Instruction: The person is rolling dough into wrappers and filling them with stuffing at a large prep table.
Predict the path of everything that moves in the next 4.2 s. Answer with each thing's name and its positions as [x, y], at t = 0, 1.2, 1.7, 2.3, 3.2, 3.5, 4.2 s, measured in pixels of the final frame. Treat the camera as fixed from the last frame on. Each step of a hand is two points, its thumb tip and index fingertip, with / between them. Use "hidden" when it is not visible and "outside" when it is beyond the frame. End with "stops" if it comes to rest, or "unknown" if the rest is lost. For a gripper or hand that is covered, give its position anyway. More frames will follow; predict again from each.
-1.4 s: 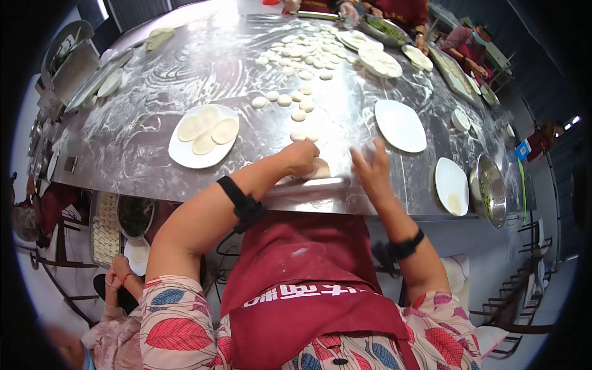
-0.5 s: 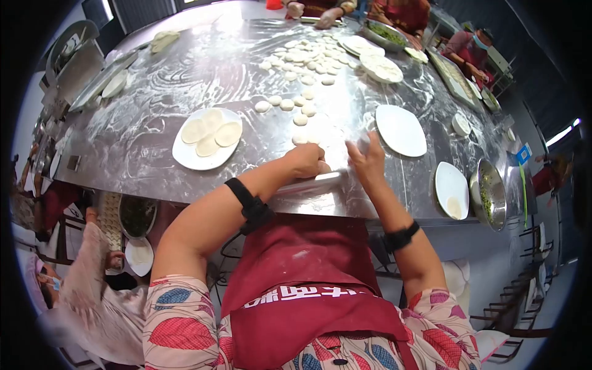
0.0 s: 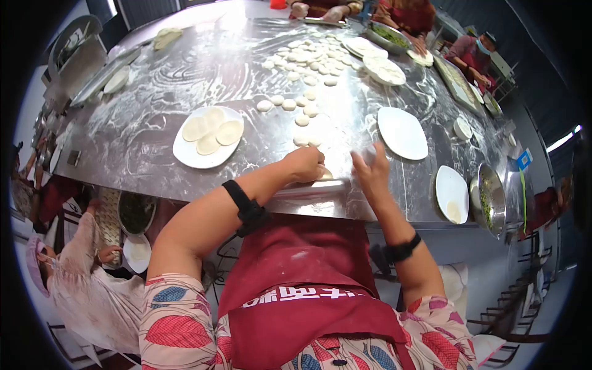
steel rolling pin with handle: [311, 190] [293, 200] [306, 200] [314, 188] [307, 191] [307, 198] [311, 181]
round dough wrapper: [321, 174] [229, 133] stops
white dough round: [301, 141] [301, 141] [300, 139] [307, 154] [319, 179] [317, 179] [321, 169]
left hand: [318, 171]/[317, 168] [232, 116]/[230, 114] [302, 141]/[296, 129] [322, 176]/[321, 171] [313, 174]/[313, 172] [315, 174]/[313, 170] [319, 167]/[316, 164]
right hand: [354, 153]/[367, 152] [360, 171]/[370, 172] [360, 173]/[371, 175] [353, 154]/[364, 154] [354, 158]/[366, 157] [356, 167]/[368, 165] [347, 140]/[360, 138]

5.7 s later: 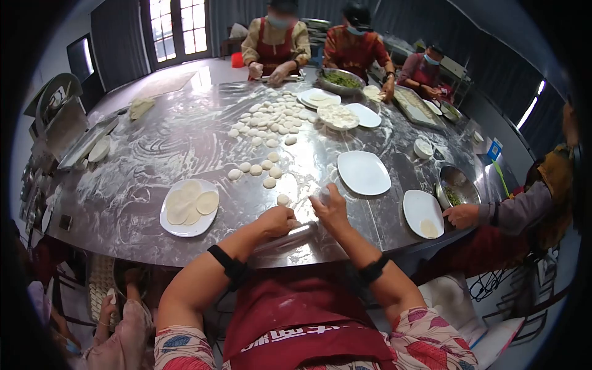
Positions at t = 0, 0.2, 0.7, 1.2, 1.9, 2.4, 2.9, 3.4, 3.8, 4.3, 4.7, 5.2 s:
steel rolling pin with handle: [283, 240] [286, 256] [286, 257] [284, 255] [276, 234] [276, 256] [279, 254] [283, 252] [283, 250] [279, 246] [284, 259] [286, 257]
white dough round: [294, 227] [289, 234] [289, 233] [288, 232] [283, 222] [242, 216] [199, 207] stops
white dough round: [283, 200] [283, 200] [283, 200] [283, 200] [283, 200] [283, 200] [283, 200] [288, 227] [290, 235] [287, 232] [287, 233] [287, 222]
left hand: [292, 225]/[291, 221] [287, 230]/[288, 225] [287, 227]/[287, 225] [285, 224]/[285, 222] [284, 219]/[282, 218] [244, 216]/[243, 207] [259, 196]/[257, 193] [293, 223]/[290, 217] [289, 228]/[288, 227] [284, 228]/[284, 226] [285, 225]/[285, 222] [283, 216]/[282, 212]
right hand: [312, 198]/[323, 195] [324, 222]/[334, 219] [325, 226]/[335, 224] [324, 217]/[333, 213] [306, 190]/[316, 186] [323, 221]/[332, 220] [324, 220]/[334, 219] [322, 220]/[332, 218] [321, 216]/[332, 213] [317, 207]/[327, 204] [326, 230]/[336, 229] [324, 226]/[334, 224]

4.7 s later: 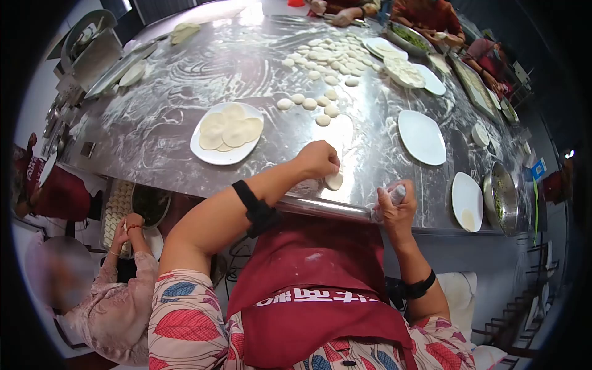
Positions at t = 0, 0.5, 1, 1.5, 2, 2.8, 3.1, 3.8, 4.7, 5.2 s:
steel rolling pin with handle: [327, 209] [329, 207] [325, 197] [326, 194] [326, 203] [323, 188] [324, 202] [320, 181] [324, 193] [325, 190]
white dough round: [334, 180] [336, 168] [338, 177] [336, 175] [337, 171] [338, 175] [338, 175] [337, 168] [337, 176] [339, 176]
left hand: [334, 170]/[334, 167] [333, 160]/[332, 155] [335, 169]/[333, 167] [339, 170]/[337, 167] [332, 169]/[331, 169] [335, 173]/[331, 169] [330, 173]/[331, 171] [334, 167]/[333, 164] [336, 174]/[334, 171] [337, 171]/[337, 169]
right hand: [381, 187]/[392, 190] [380, 182]/[390, 184] [378, 169]/[389, 168] [377, 168]/[388, 165] [378, 179]/[391, 178] [375, 154]/[388, 154] [380, 180]/[391, 179] [368, 140]/[380, 139] [377, 162]/[388, 161] [374, 154]/[386, 153]

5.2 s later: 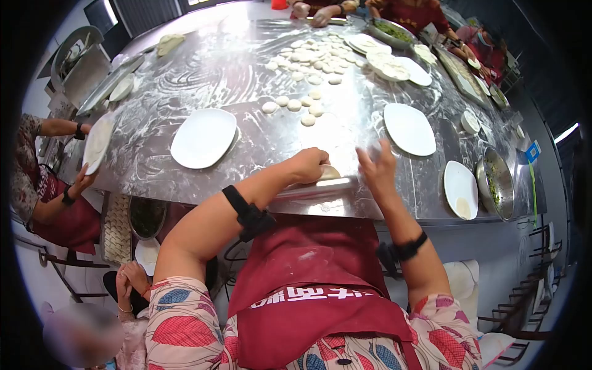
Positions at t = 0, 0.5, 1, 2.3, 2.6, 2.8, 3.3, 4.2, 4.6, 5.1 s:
steel rolling pin with handle: [313, 189] [312, 188] [318, 203] [318, 199] [329, 200] [323, 200] [317, 202] [314, 202] stops
white dough round: [327, 174] [324, 171] [325, 178] hidden [223, 139] stops
white dough round: [270, 107] [270, 107] [270, 107] hidden hidden hidden [291, 165] [323, 182] stops
white dough round: [308, 120] [308, 120] [308, 120] [308, 120] [308, 120] [324, 145] stops
small white dough piece: [294, 105] [294, 105] [294, 105] hidden [296, 106] [315, 130] stops
left hand: [324, 169]/[325, 167] [320, 166]/[321, 164] [322, 178]/[319, 170] [301, 104]/[286, 90] [303, 111]/[295, 98] [312, 137]/[313, 117] [299, 164]/[292, 148] [318, 176]/[317, 174] stops
right hand: [359, 149]/[371, 146] [358, 148]/[371, 147] [369, 174]/[379, 174] [366, 176]/[377, 176] [366, 177]/[378, 173] [365, 176]/[377, 174] [370, 175]/[376, 174] [369, 169]/[374, 174] [367, 169]/[373, 174] [364, 164]/[370, 163]

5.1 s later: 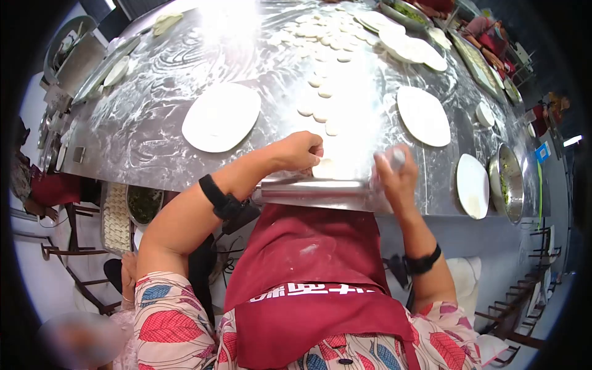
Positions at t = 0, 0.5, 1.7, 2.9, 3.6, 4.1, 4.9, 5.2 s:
steel rolling pin with handle: [315, 191] [316, 186] [318, 181] [317, 182] [312, 177] [315, 191] [320, 180] [319, 190]
white dough round: [324, 168] [327, 165] [330, 162] [329, 163] [324, 159] [232, 104] [227, 101] [227, 101]
white dough round: [332, 129] [332, 129] [332, 129] [332, 129] [332, 129] [332, 129] [326, 163] [324, 167]
left hand: [320, 161]/[318, 160] [322, 160]/[320, 157] [328, 154]/[325, 152] [322, 156]/[323, 155] [326, 159]/[316, 156] [230, 90]/[226, 82] [327, 160]/[324, 157] [321, 158]/[317, 157]
right hand: [376, 155]/[383, 154] [374, 149]/[382, 150] [374, 146]/[384, 146] [374, 142]/[383, 145] [370, 129]/[379, 132] [379, 160]/[388, 165] [376, 140]/[386, 148] [378, 155]/[386, 159]

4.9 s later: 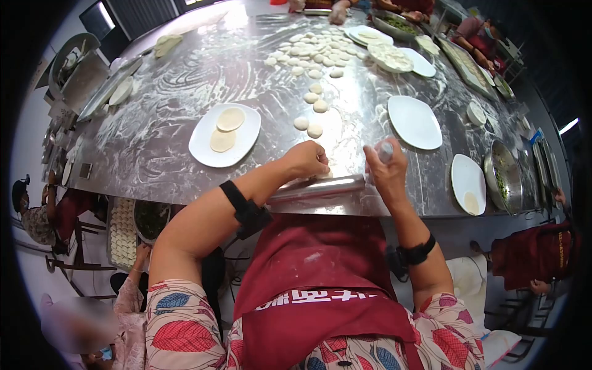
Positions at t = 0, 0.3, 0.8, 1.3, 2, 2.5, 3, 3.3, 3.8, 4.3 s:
steel rolling pin with handle: [318, 187] [318, 197] [317, 185] [322, 179] [317, 200] [316, 192] [314, 183] [317, 200] stops
right hand: [367, 147]/[377, 153] [370, 160]/[378, 163] [363, 144]/[370, 143] [357, 133]/[366, 132] [371, 168]/[379, 166] [367, 155]/[375, 154] [361, 139]/[370, 141] [370, 167]/[378, 167] [372, 170]/[379, 171] [373, 170]/[380, 173]

